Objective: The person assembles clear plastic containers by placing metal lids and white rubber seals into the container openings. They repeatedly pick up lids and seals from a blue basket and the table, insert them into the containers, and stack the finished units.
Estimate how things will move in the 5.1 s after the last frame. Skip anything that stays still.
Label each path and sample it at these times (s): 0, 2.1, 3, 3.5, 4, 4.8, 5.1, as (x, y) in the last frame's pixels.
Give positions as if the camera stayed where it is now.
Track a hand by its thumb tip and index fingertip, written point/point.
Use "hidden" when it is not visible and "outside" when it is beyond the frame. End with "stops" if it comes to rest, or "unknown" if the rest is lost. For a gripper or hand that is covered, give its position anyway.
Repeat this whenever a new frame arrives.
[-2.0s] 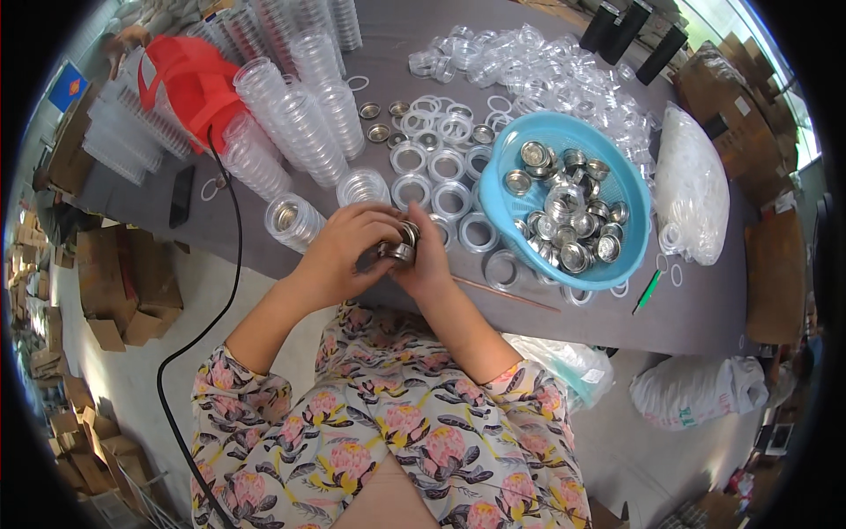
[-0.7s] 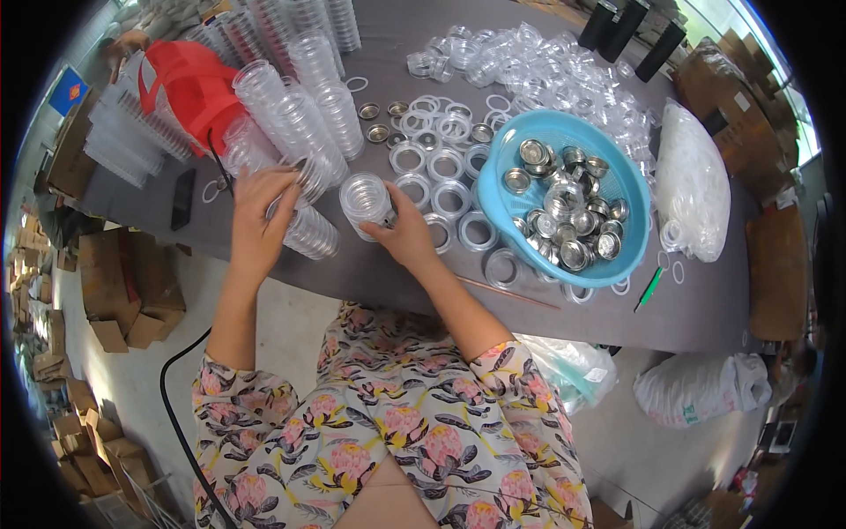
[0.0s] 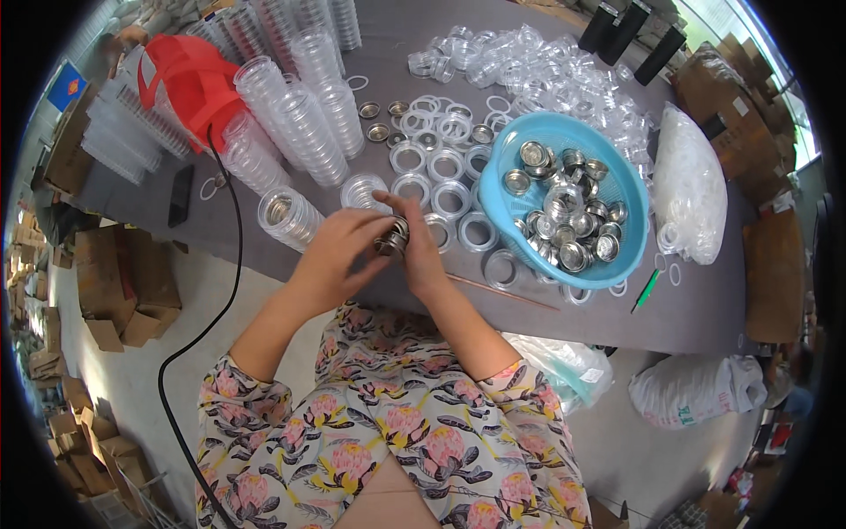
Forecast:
round metal lid: (390, 241) (266, 194) (270, 204) (270, 204) hidden hidden hidden
round metal lid: hidden hidden (369, 184) (367, 199) (311, 169) (266, 194) (261, 199)
clear plastic container: (362, 192) (271, 202) (271, 205) (271, 205) hidden hidden hidden
clear plastic container: hidden (370, 201) (370, 201) (367, 203) (321, 167) (271, 200) (264, 200)
left hand: (383, 258)/(393, 224) (267, 224)/(267, 212) (369, 203)/(367, 195) (361, 222)/(370, 210) (302, 193)/(306, 170) (263, 224)/(265, 193) (256, 225)/(253, 193)
right hand: (417, 196)/(378, 197) (364, 228)/(392, 184) (432, 195)/(406, 191) (385, 228)/(396, 197) (358, 235)/(395, 189) (538, 216)/(541, 201) (530, 256)/(524, 218)

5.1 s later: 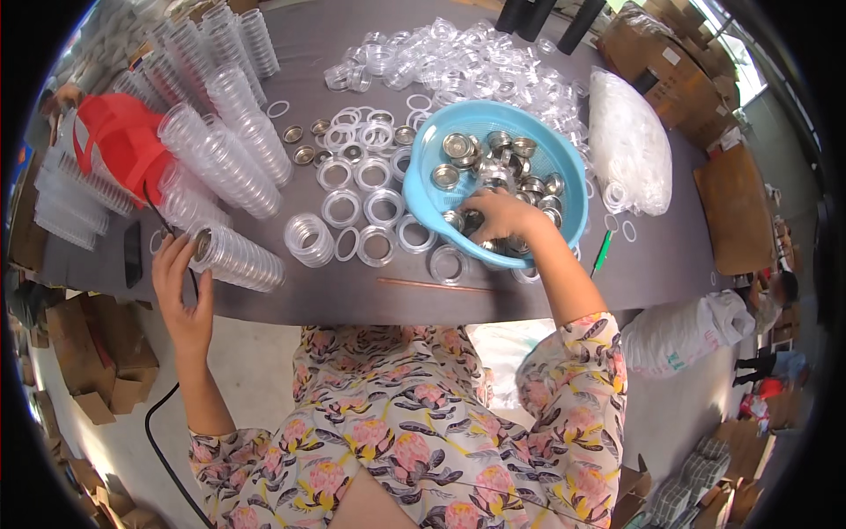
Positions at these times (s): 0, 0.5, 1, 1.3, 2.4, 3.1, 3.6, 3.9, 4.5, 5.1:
round metal lid: hidden hidden hidden hidden (306, 234) (295, 231) (196, 232) (189, 240) stops
round metal lid: hidden hidden hidden hidden (369, 294) (355, 289) (344, 286) (337, 284) (312, 240) (311, 235)
clear plastic container: (305, 234) (305, 234) (305, 234) (305, 234) (305, 234) (303, 231) (201, 237) (192, 242) stops
left hand: (200, 271)/(191, 241) (196, 283)/(184, 257) (199, 287)/(191, 272) (339, 317)/(331, 277) (311, 253)/(310, 239) (298, 248)/(301, 238) (203, 257)/(199, 239) (284, 301)/(285, 278) (318, 261)/(316, 248) (316, 255)/(315, 244)
right hand: (473, 247)/(462, 210) (476, 228)/(468, 208) (492, 195)/(487, 178) (405, 237)/(393, 229) (355, 269)/(353, 277) (310, 267)/(329, 220) (312, 264)/(336, 215) (333, 241)/(331, 224) (369, 225)/(350, 227) (317, 273)/(331, 227)

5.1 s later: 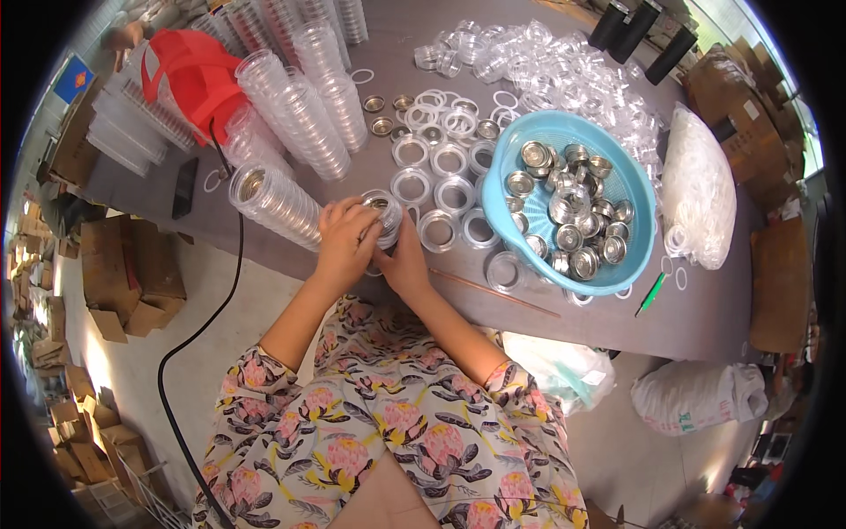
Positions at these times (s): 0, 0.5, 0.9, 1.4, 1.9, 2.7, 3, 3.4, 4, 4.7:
round metal lid: (377, 208) (247, 172) (246, 171) (243, 178) stops
round metal lid: (373, 268) (373, 268) (378, 262) (370, 258) (375, 223) (376, 226) (377, 224) (377, 233) stops
clear plastic container: (381, 212) (253, 178) (252, 177) (245, 180) stops
left hand: (377, 228)/(378, 217) (251, 198)/(252, 181) (251, 203)/(251, 178) (363, 286)/(373, 265) (378, 239)/(378, 222) (373, 255)/(379, 235) (376, 254)/(379, 232) (381, 262)/(382, 246) (375, 268)/(378, 249) (390, 280)/(394, 247)
right hand: (373, 246)/(397, 204) (377, 253)/(395, 216) (378, 289)/(372, 273) (381, 287)/(370, 273) (408, 262)/(405, 238) (389, 269)/(399, 229) stops

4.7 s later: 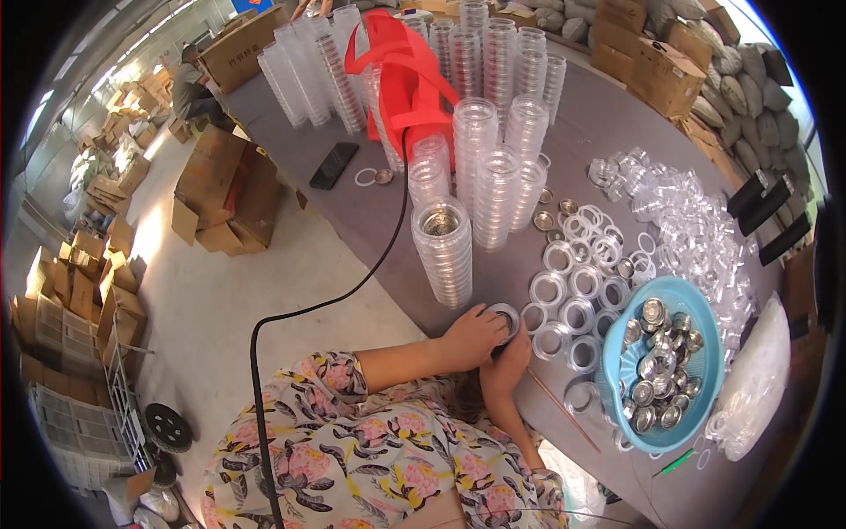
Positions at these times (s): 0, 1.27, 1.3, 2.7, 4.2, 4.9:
round metal lid: (502, 320) (446, 223) (454, 221) (454, 221) hidden hidden
round metal lid: hidden hidden hidden (508, 349) (437, 194) (444, 216)
clear plastic container: (502, 321) (446, 226) (452, 223) (452, 223) hidden hidden
clear plastic container: hidden (518, 336) (518, 336) (518, 336) (445, 202) (439, 217)
left hand: (486, 355)/(505, 331) (423, 228)/(428, 195) (417, 229)/(418, 190) (495, 357)/(503, 339) (420, 222)/(432, 205) (455, 271)/(411, 194)
right hand: (484, 345)/(522, 317) (556, 378)/(562, 364) (580, 382)/(582, 370) (536, 339)/(525, 327) (499, 352)/(498, 342) (422, 243)/(432, 189)

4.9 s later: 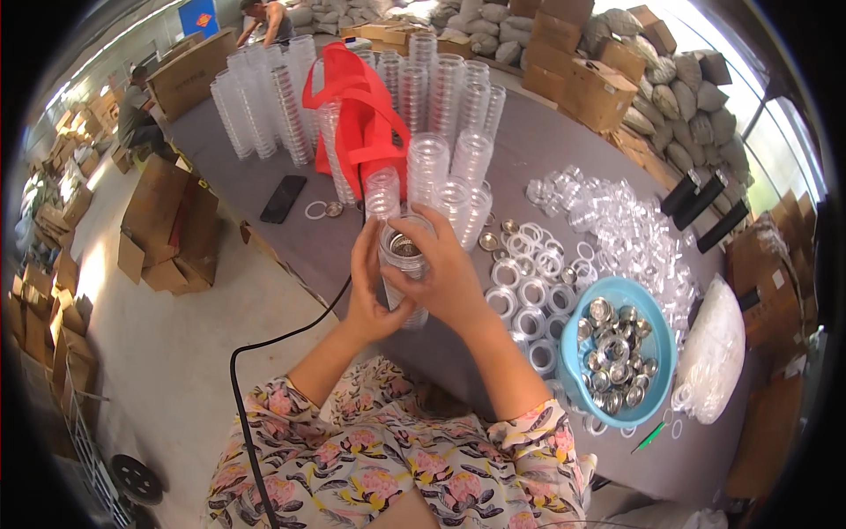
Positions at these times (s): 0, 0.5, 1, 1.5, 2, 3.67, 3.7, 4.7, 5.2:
tall stack of clear containers with metal lids: (406, 271) (408, 277) (576, 174) (591, 121) (545, 134) (491, 123) stops
stack of empty clear containers: (451, 205) (451, 205) (451, 205) (451, 205) (451, 205) (451, 205) (451, 205) (451, 205) (444, 228)
round metal lid: (406, 245) (407, 248) (531, 147) (619, 79) (552, 102) (493, 93) (495, 94) (495, 89) hidden
clear plastic container: (406, 246) (408, 249) (646, 127) (619, 82) (550, 104) (493, 93) (495, 94) (495, 89) hidden
left hand: (417, 294)/(374, 226) (422, 330)/(402, 294) (478, 274)/(477, 214) (555, 198)/(540, 163) (538, 200)/(518, 175) (521, 185)/(495, 184) (522, 188)/(496, 187) (429, 330)/(405, 300) (450, 271)/(418, 243)
right hand: (388, 271)/(395, 220) (391, 284)/(403, 233) (565, 183)/(645, 95) (593, 97)/(625, 67) (547, 120)/(567, 81) (489, 132)/(500, 113) (488, 136)/(499, 116) (515, 153)/(515, 155) (443, 224)/(440, 190)

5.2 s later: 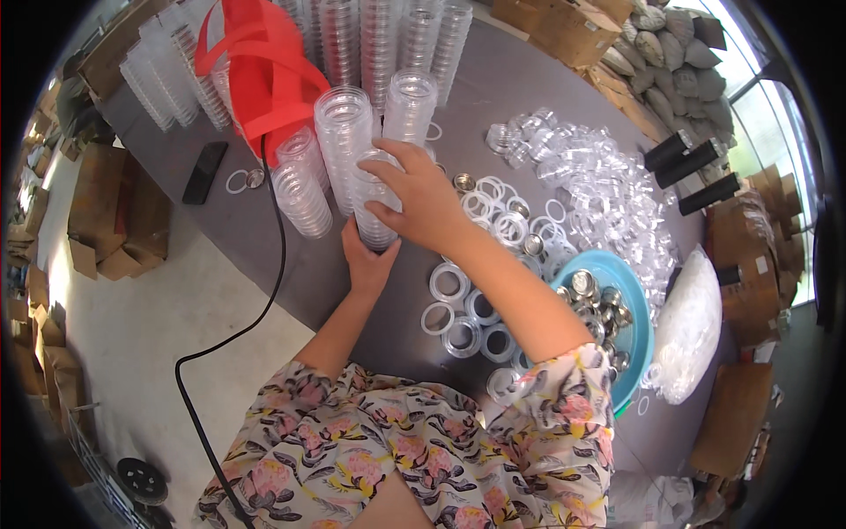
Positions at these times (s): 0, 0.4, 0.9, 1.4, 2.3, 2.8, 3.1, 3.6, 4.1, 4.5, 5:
stack of empty clear containers: (377, 205) (392, 267) (413, 304) stops
round metal lid: hidden hidden hidden hidden hidden hidden hidden (535, 325) (418, 275) (418, 280) (415, 263)
left hand: (395, 240)/(355, 210) (408, 297)/(382, 263) (394, 323)/(365, 282) (420, 379)/(426, 358) (550, 312)/(573, 303) (534, 332)/(555, 318) (541, 327)/(544, 320) (516, 355)/(531, 354) (406, 302)/(415, 293) (399, 308)/(411, 298) (406, 295)/(412, 281)
right hand: (372, 204)/(365, 162) (392, 284)/(389, 245) (388, 465)/(394, 447) (459, 521)/(448, 513) (560, 370)/(562, 348) (569, 360)/(575, 341) (583, 353)/(591, 334) (577, 380)/(584, 376) (581, 376)/(594, 374) (587, 384)/(595, 383) (490, 340)/(497, 319)

